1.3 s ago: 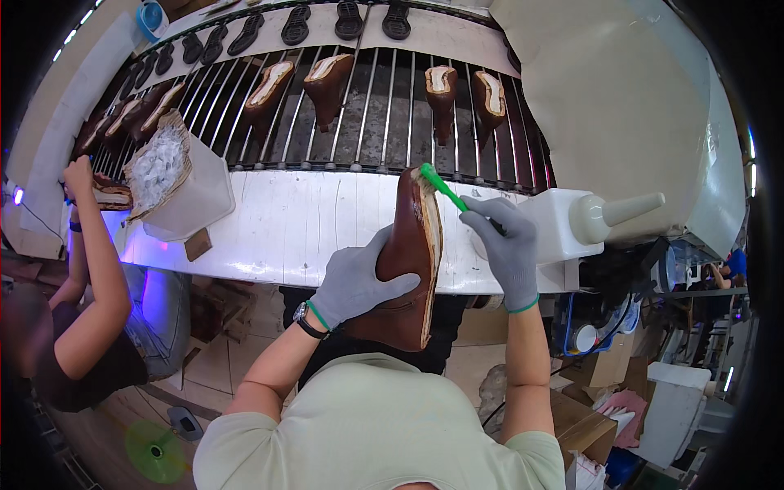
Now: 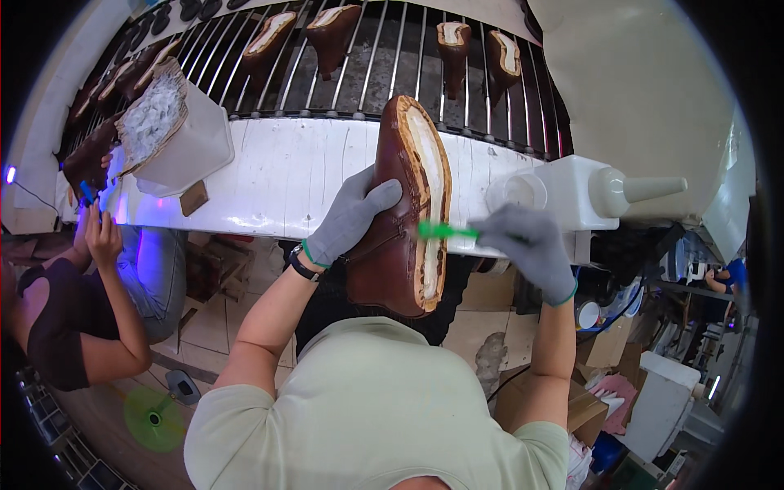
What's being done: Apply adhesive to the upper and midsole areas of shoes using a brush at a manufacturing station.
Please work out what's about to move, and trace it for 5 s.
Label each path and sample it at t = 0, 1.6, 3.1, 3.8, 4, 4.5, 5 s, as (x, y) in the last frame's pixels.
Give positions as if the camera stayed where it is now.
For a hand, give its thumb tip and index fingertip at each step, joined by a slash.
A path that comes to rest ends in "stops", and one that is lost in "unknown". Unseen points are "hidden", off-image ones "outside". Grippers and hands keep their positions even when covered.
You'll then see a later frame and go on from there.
green glue brush: (453, 232) (454, 258) (494, 148) (444, 237) (452, 247) (485, 268) (455, 178)
brown leather boot upper: (402, 214) (404, 277) (408, 215) (401, 253) (403, 267) (400, 270) (349, 199)
left hand: (398, 185)/(407, 178) (451, 270)/(467, 246) (421, 177)/(437, 166) (424, 196)/(446, 209) (423, 220)/(463, 227) (456, 301)/(467, 268) (333, 201)/(349, 181)
right hand: (481, 246)/(474, 225) (474, 262)/(462, 241) (507, 186)/(508, 163) (479, 241)/(466, 221) (479, 250)/(468, 230) (509, 250)/(493, 234) (460, 207)/(460, 195)

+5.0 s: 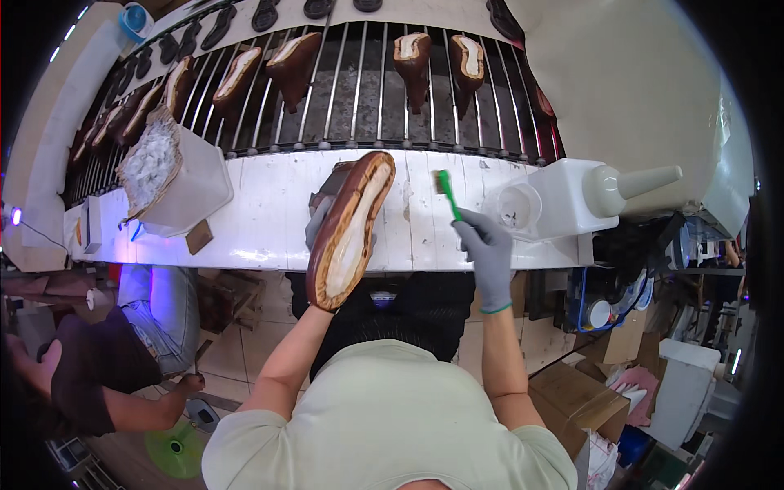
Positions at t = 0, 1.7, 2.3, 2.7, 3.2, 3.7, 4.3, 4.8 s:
green glue brush: (450, 198) (449, 210) (446, 197) (446, 200) (440, 202) (435, 199) (435, 214) (434, 214)
brown leather boot upper: (348, 229) (329, 218) (353, 222) (357, 232) (319, 195) (318, 63) stops
brown leather boot upper: (467, 69) (467, 69) (467, 69) (467, 69) (467, 69) (467, 69) (467, 69) (469, 38)
left hand: (332, 233)/(347, 211) (354, 243)/(326, 207) (346, 281)/(329, 210) (341, 286)/(332, 215) (309, 235)/(321, 236) (320, 101)/(292, 84) (456, 99)/(426, 58) (446, 62)/(435, 34)
right hand: (457, 226)/(456, 215) (453, 239)/(451, 228) (455, 221)/(447, 216) (449, 221)/(445, 218) (443, 223)/(441, 215) (443, 224)/(442, 216) (437, 235)/(438, 223) (437, 234)/(438, 222)

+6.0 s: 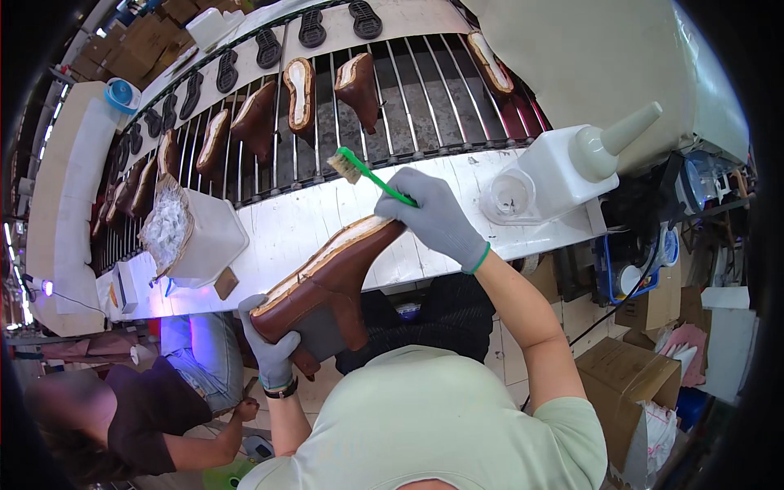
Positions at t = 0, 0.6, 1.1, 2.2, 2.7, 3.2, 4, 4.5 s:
green glue brush: (374, 179) (508, 188) (515, 208) (402, 308) (411, 285) (394, 306) (416, 215) (413, 229)
brown leather boot upper: (325, 284) (363, 230) (358, 230) (385, 278) (385, 284) (389, 287) (379, 279) (383, 267)
left hand: (298, 335)/(260, 298) (380, 260)/(361, 228) (357, 222)/(335, 206) (398, 288)/(365, 276) (387, 288)/(342, 266) (382, 296)/(369, 277) (362, 280)/(372, 261) (376, 271)/(384, 245)
right hand: (382, 210)/(389, 210) (522, 205)/(524, 196) (522, 221)/(531, 224) (425, 317)/(414, 295) (428, 298)/(420, 280) (420, 314)/(410, 295) (435, 233)/(432, 223) (435, 244)/(430, 234)

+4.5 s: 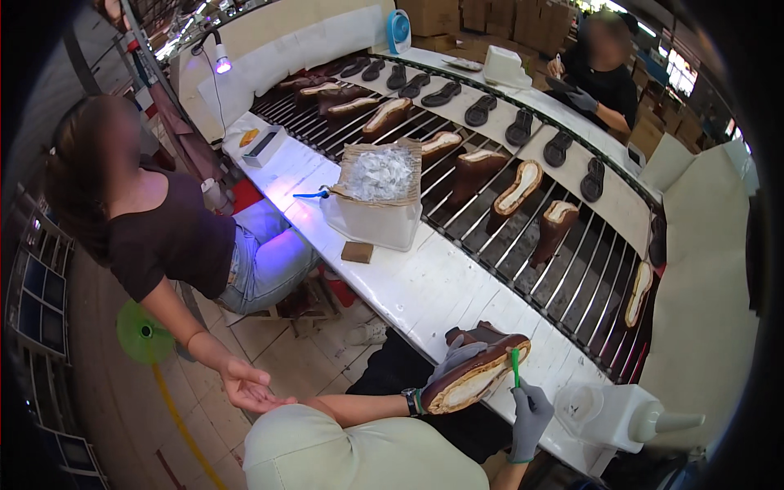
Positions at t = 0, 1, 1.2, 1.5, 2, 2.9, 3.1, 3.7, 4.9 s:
green glue brush: (516, 369) (510, 361) (510, 361) (509, 367) (542, 365) (492, 378) (474, 390) (493, 380) (526, 358)
brown leather boot upper: (475, 371) (473, 358) (472, 359) (478, 362) (464, 360) (459, 376) (462, 376) (461, 367) (508, 354)
left hand: (468, 369)/(485, 357) (481, 384)/(480, 340) (482, 383)/(479, 340) (488, 384)/(487, 340) (472, 386)/(474, 343) (455, 365)/(470, 351) (452, 363)/(470, 351) (459, 375)/(470, 350) (481, 386)/(519, 353)
right hand: (518, 392)/(521, 382) (509, 387)/(513, 376) (510, 386)/(513, 375) (509, 393)/(513, 381) (537, 387)/(540, 382) (495, 400)/(500, 393) (477, 411)/(488, 397) (489, 406)/(495, 395) (537, 377)/(548, 362)

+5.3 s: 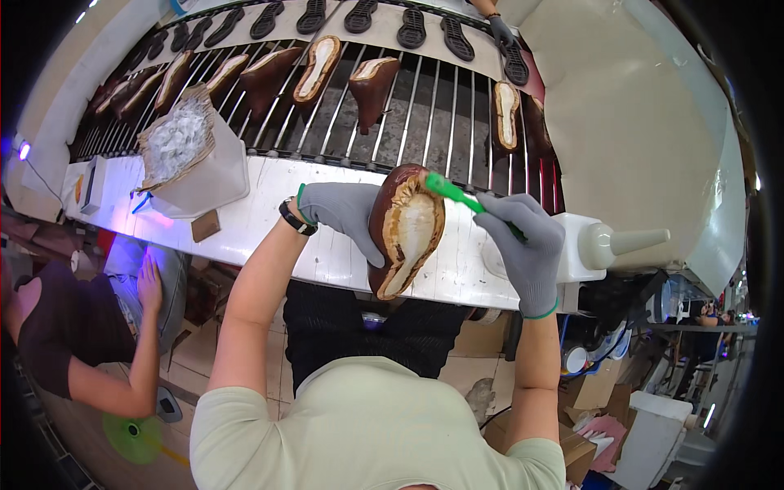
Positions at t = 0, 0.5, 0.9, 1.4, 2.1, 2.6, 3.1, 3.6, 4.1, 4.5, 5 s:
green glue brush: (458, 196) (518, 254) (509, 265) (504, 244) (454, 264) (461, 208) (468, 215) (462, 245) (454, 230) (436, 299) (433, 300)
brown leather boot upper: (405, 229) (343, 189) (340, 217) (389, 260) (403, 264) (410, 266) (409, 270) (406, 270) (403, 263) (399, 253) (393, 253)
left hand: (381, 267)/(418, 229) (330, 209)/(335, 172) (334, 194)/(354, 186) (369, 215)/(398, 225) (406, 234)/(408, 215) (423, 271)/(406, 218) (420, 271)/(413, 219) (416, 254)/(419, 225) (410, 239)/(415, 216) (399, 220)/(406, 206) (395, 207)/(405, 209)
right hand: (478, 216)/(483, 202) (518, 269)/(522, 259) (514, 284)/(519, 280) (507, 270)/(499, 259) (469, 283)/(471, 260) (476, 232)/(476, 211) (486, 235)/(481, 216) (486, 254)/(478, 233) (479, 243)/(472, 224) (465, 299)/(455, 283) (462, 304)/(451, 286)

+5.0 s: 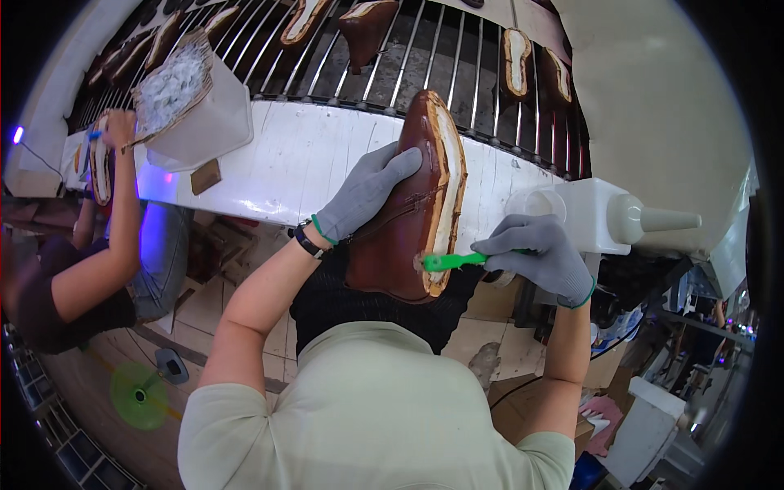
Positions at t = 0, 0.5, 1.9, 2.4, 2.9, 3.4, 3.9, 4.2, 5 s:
green glue brush: (457, 260) (421, 284) (576, 223) (596, 242) (552, 302) (547, 316) (584, 240) (568, 245) (625, 236)
brown leather boot upper: (413, 205) (413, 260) (376, 161) (389, 157) (414, 214) (421, 274) (385, 239) (384, 197) (449, 56)
left hand: (418, 153)/(427, 157) (440, 200)/(458, 214) (394, 148)/(398, 118) (378, 93)/(398, 108) (435, 145)/(445, 166) (474, 284)/(487, 247) (425, 232)/(442, 216) (340, 144)/(401, 152) unknown
right hand: (488, 266)/(477, 245) (488, 267)/(475, 247) (564, 240)/(569, 233) (522, 213)/(520, 202) (516, 252)/(511, 236) (513, 255)/(505, 234) (568, 250)/(571, 247) (551, 240)/(556, 241) (436, 68)/(448, 67)

